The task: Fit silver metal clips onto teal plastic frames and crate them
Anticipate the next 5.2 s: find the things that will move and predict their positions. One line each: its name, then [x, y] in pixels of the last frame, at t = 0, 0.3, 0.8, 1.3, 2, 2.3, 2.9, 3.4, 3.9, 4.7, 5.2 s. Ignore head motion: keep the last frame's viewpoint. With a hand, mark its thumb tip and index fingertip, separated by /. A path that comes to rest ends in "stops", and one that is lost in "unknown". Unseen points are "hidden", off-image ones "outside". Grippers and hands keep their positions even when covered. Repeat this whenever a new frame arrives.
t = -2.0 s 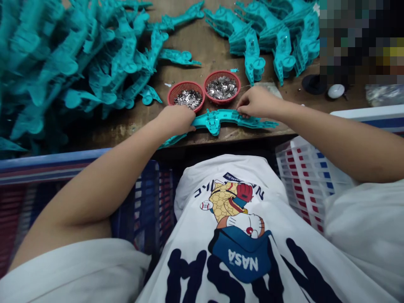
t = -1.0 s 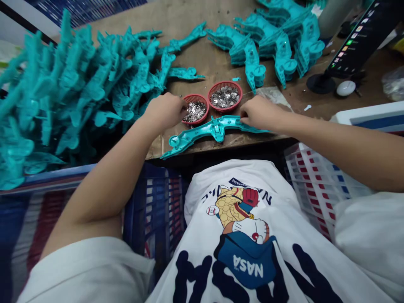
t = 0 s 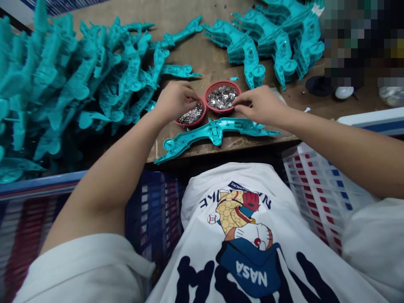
teal plastic frame: [216, 129] [216, 129] [216, 129] [225, 126] [226, 127] [225, 127] [224, 128] [225, 126] [226, 127] [225, 128] [211, 134]
small screwdriver: hidden hidden hidden [274, 122] [274, 122] [267, 118] hidden hidden [253, 115] [255, 98] [255, 84]
silver metal clip: [198, 101] [226, 110] [228, 113] [232, 110] hidden hidden hidden hidden hidden hidden hidden
left hand: [201, 100]/[205, 99] [226, 106]/[226, 113] [226, 110]/[224, 116] [230, 131]/[233, 118] [220, 141]/[228, 129] [218, 141]/[226, 122] [217, 142]/[230, 121] [217, 142]/[230, 121] [219, 142]/[231, 122] [220, 140]/[231, 123] [182, 96]/[181, 99]
right hand: [232, 108]/[227, 108] [220, 116]/[218, 110] [221, 119]/[221, 111] [234, 116]/[230, 118] [260, 107]/[259, 104] [258, 116]/[259, 113] [240, 126]/[236, 125] [242, 124]/[238, 125] [230, 108]/[228, 104] [251, 108]/[254, 108] [234, 137]/[232, 119]

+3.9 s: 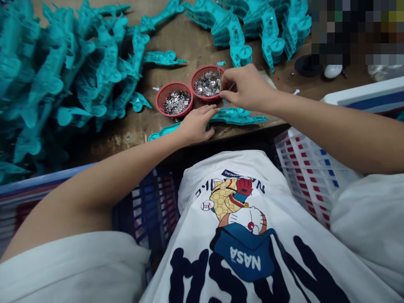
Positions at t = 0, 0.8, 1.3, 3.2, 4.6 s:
teal plastic frame: [216, 117] [215, 118] [199, 123] [199, 128] [199, 128]
teal plastic frame: hidden hidden hidden outside [199, 116]
small screwdriver: [222, 88] [234, 76] [230, 60] hidden [227, 82]
left hand: [210, 132]/[220, 111] [211, 130]/[220, 112] [167, 85]/[166, 89] unknown
right hand: [216, 94]/[215, 91] [240, 95]/[243, 95] [223, 126]/[221, 108] unknown

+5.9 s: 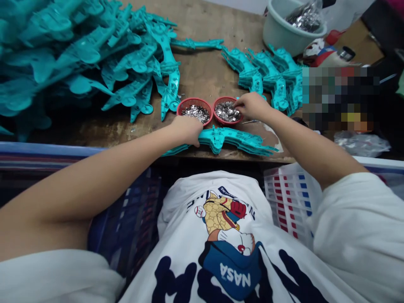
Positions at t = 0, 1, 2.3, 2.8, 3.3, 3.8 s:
left hand: [202, 148]/[201, 133] [200, 145]/[201, 135] [203, 141]/[199, 134] [202, 141]/[197, 131] [202, 120]/[187, 112] [230, 142]/[235, 117]
right hand: [237, 107]/[232, 107] [232, 109]/[228, 109] [244, 134]/[240, 138] [241, 134]/[234, 127] [236, 146]/[231, 125] [239, 141]/[238, 141]

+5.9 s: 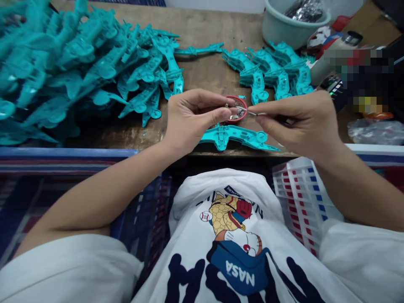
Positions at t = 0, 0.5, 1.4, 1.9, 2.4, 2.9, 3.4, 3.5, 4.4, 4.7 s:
small screwdriver: [260, 114] [250, 116] [244, 121] [246, 115] [247, 116] [247, 119] stops
left hand: [241, 108]/[224, 106] [239, 113]/[225, 108] [234, 105]/[225, 101] [231, 104]/[224, 102] [231, 107]/[221, 101] [229, 107]/[223, 101] [235, 108]/[228, 106] [234, 107]/[227, 105] [235, 109]/[230, 106] [235, 113]/[230, 109]
right hand: [247, 120]/[241, 120] [252, 119]/[238, 122] [231, 124]/[227, 123] [246, 113]/[235, 111] [240, 123]/[233, 121] [246, 123]/[236, 127] [253, 122]/[235, 126] [252, 122]/[235, 126] [244, 128]/[236, 127] [246, 127]/[234, 129]

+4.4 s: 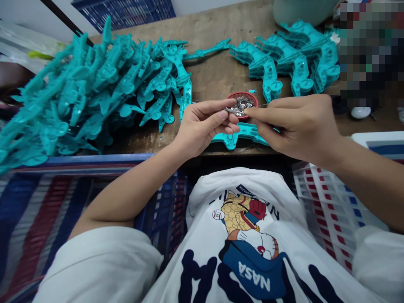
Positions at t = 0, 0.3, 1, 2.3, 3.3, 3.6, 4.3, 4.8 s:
right hand: [248, 125]/[240, 124] [250, 123]/[238, 127] [235, 124]/[240, 123] [238, 125]/[236, 121] [254, 118]/[240, 122] [251, 121]/[239, 124] [252, 122]/[237, 125] [246, 124]/[237, 125]

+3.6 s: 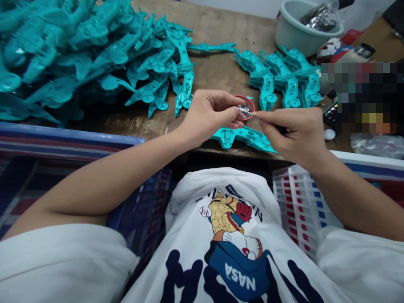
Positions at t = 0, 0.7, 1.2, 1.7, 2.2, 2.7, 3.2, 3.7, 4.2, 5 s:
small screwdriver: [258, 118] [258, 118] [257, 118] [254, 122] [281, 98] [272, 109] [250, 110] [254, 110] [257, 108] [254, 102]
silver metal clip: [241, 108] [241, 107] [241, 108] [240, 108] [238, 120] [241, 114] [247, 122] stops
left hand: [245, 113]/[240, 106] [250, 112]/[241, 105] [250, 112]/[241, 106] [247, 111]/[237, 107] [249, 123]/[237, 118] [250, 110]/[236, 102] [254, 128]/[243, 125] [247, 128]/[246, 121] [250, 124]/[244, 119] [261, 122]/[244, 118]
right hand: [258, 123]/[246, 123] [261, 124]/[246, 124] [254, 124]/[245, 124] [245, 125]/[239, 121] [273, 108]/[257, 98] [268, 114]/[260, 102] [246, 127]/[240, 127] [240, 117]/[242, 123] [243, 116]/[243, 123] [246, 123]/[243, 122]

